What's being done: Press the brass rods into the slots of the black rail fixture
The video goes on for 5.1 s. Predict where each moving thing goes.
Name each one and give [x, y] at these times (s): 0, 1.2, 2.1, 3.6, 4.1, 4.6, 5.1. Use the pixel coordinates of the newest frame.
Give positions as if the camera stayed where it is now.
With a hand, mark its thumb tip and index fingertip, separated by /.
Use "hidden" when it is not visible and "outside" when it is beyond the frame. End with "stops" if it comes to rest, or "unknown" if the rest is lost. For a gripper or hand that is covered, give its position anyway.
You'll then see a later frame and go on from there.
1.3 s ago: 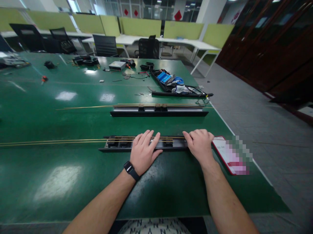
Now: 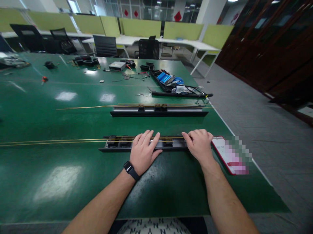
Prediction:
right hand: [183, 133]/[188, 140] [182, 134]/[186, 138] [182, 134]/[187, 140] [174, 135]/[181, 139] stops

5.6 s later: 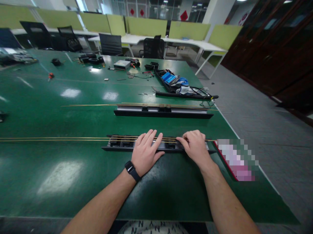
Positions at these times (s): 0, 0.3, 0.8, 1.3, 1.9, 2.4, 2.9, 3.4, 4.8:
long thin brass rod: [206, 139] [206, 139] [206, 139] [206, 139] [206, 138] [206, 139] [203, 140] [198, 139] [186, 138]
right hand: [177, 137]/[184, 141] [177, 137]/[183, 142] [178, 137]/[184, 141] [177, 138]/[183, 141] [176, 138]/[179, 140] [180, 139]/[180, 141] [182, 139]/[181, 140] [181, 139]/[180, 140] [183, 140]/[184, 138]

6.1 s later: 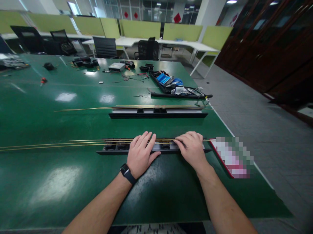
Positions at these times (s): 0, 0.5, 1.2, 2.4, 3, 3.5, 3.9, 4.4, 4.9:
long thin brass rod: [166, 138] [163, 139] [166, 138] [172, 138] stops
left hand: [159, 151]/[157, 136] [159, 151]/[157, 136] [162, 149]/[158, 136] [167, 147]/[165, 139] [159, 146]/[156, 135] [162, 147]/[158, 136] [168, 146]/[167, 138] [166, 146]/[163, 139] [158, 148]/[153, 137]
right hand: [177, 140]/[177, 140] [178, 139]/[178, 141] [180, 139]/[181, 140] stops

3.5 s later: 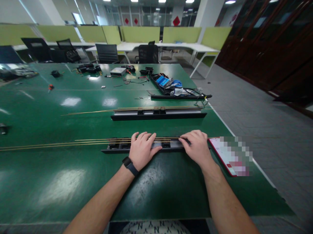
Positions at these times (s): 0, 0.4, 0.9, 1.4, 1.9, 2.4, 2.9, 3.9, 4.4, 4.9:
long thin brass rod: [170, 137] [170, 137] [169, 137] [170, 137] [171, 137] [173, 137] [163, 137] [150, 137] [143, 138] [139, 137]
left hand: [161, 146]/[157, 135] [167, 145]/[166, 138] [165, 145]/[162, 138] [157, 147]/[152, 137] [158, 150]/[153, 138] [161, 149]/[156, 135] stops

